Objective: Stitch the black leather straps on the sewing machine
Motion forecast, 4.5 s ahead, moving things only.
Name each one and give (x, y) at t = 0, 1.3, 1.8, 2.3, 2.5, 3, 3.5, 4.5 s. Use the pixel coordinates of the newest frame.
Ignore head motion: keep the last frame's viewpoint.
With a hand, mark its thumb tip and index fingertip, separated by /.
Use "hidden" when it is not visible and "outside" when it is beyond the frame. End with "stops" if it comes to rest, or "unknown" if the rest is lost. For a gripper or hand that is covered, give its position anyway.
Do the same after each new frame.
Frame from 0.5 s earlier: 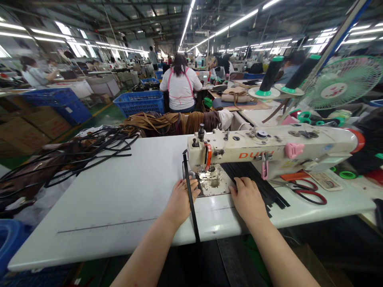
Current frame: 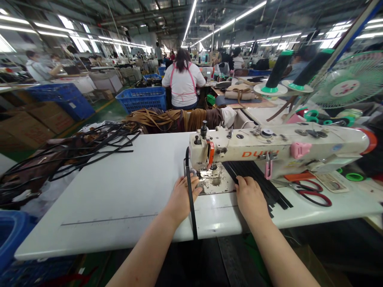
black leather strap: (189, 163) hidden hidden hidden hidden (189, 199) (191, 201) (192, 204)
black leather strap: (234, 177) (214, 212) (208, 207) (207, 205) (206, 203) (204, 201) (201, 189) (193, 171)
black leather strap: hidden hidden hidden hidden hidden hidden (234, 181) (231, 210)
right hand: (238, 184)/(237, 179) (213, 216)/(210, 197) (209, 210)/(204, 196) (208, 209)/(204, 195) (208, 208)/(204, 194) (210, 206)/(206, 196) (236, 186)/(236, 180) (228, 206)/(225, 205)

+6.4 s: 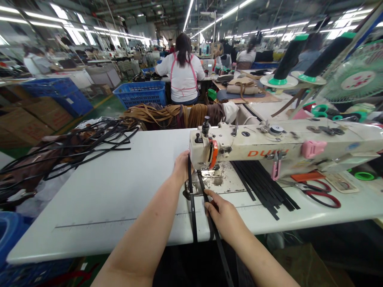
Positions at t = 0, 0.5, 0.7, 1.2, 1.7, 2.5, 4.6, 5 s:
black leather strap: (208, 206) (207, 201) (207, 200) (203, 191) (200, 176) (193, 169) (190, 196) (193, 197)
black leather strap: hidden hidden hidden (236, 177) (235, 185) (235, 211) (206, 198) (205, 193)
right hand: (208, 202)/(203, 190) (208, 204)/(204, 189) (209, 204)/(205, 191) (237, 179)/(238, 177) (236, 184)/(232, 175) (229, 210)/(226, 204) (208, 204)/(204, 189) (208, 204)/(204, 190)

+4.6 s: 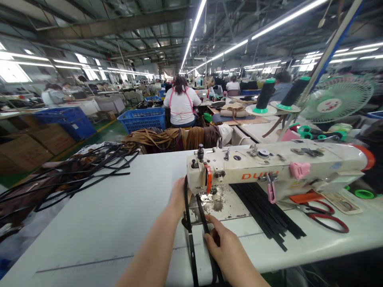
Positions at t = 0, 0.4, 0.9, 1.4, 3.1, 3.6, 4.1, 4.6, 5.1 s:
black leather strap: (189, 225) (192, 226) (194, 234) (192, 230) hidden hidden hidden hidden hidden
black leather strap: (205, 226) (204, 220) (202, 213) (198, 197) hidden hidden (189, 223) (196, 231) (195, 228)
black leather strap: hidden hidden hidden (237, 199) (210, 242) (208, 236) (206, 224) (206, 230) (201, 211)
left hand: (195, 186)/(198, 185) (198, 219)/(203, 207) (197, 215)/(202, 206) (197, 215)/(201, 206) unknown
right hand: (208, 233)/(203, 215) (209, 234)/(203, 216) (238, 210)/(235, 202) (241, 205)/(242, 206) (211, 247)/(205, 227) (211, 243)/(205, 225) (210, 240)/(205, 223) (217, 231)/(212, 221) (243, 210)/(243, 203)

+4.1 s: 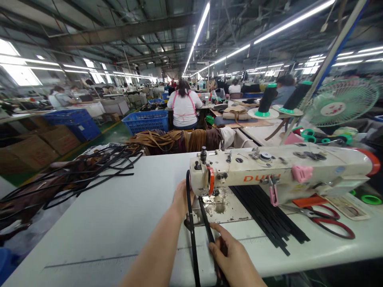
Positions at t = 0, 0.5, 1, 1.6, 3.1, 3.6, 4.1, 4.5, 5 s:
black leather strap: (191, 225) (198, 233) (198, 231) (195, 231) hidden hidden hidden hidden hidden
black leather strap: (208, 226) (208, 233) (203, 213) (200, 197) hidden hidden (192, 233) (192, 233) (195, 236)
black leather strap: hidden hidden (244, 209) (242, 205) (211, 241) (209, 238) (209, 233) (208, 230) (204, 217)
left hand: (196, 186)/(199, 181) (202, 220)/(205, 204) (201, 215)/(206, 205) (200, 216)/(204, 206) unknown
right hand: (212, 242)/(207, 226) (219, 234)/(214, 224) (246, 213)/(245, 206) (249, 210)/(246, 211) (212, 245)/(205, 227) (211, 242)/(206, 225) (211, 240)/(205, 224) (213, 240)/(207, 229) (243, 211)/(243, 204)

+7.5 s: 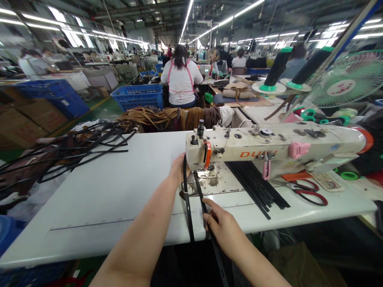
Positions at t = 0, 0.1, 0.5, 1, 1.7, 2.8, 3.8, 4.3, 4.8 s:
black leather strap: (187, 198) (188, 198) (188, 200) (189, 201) (192, 201) (191, 205) hidden hidden hidden
black leather strap: (205, 210) (205, 210) (204, 206) (202, 202) (199, 192) (190, 171) (185, 188) (183, 197) (182, 198)
black leather strap: hidden hidden hidden hidden (238, 181) (233, 210) (206, 215) (205, 208) (203, 202)
right hand: (206, 212)/(201, 199) (205, 212)/(201, 199) (205, 211)/(201, 198) (205, 210)/(202, 196) (237, 186)/(238, 180) (230, 205)/(227, 203) (205, 204)/(199, 192) (204, 200)/(200, 190) (203, 199)/(200, 188)

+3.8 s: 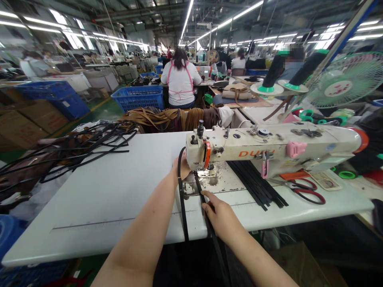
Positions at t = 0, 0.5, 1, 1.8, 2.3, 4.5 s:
black leather strap: (186, 188) (184, 197) (183, 198) (189, 204) (189, 201) hidden
black leather strap: (206, 214) (205, 207) (203, 202) (200, 194) (197, 177) (188, 201)
black leather strap: hidden hidden hidden (240, 181) (236, 182) (205, 210)
right hand: (205, 204)/(199, 192) (204, 200)/(200, 190) (203, 198)/(200, 188) (239, 183)/(241, 175) (239, 185)/(238, 181) (204, 204)/(199, 193)

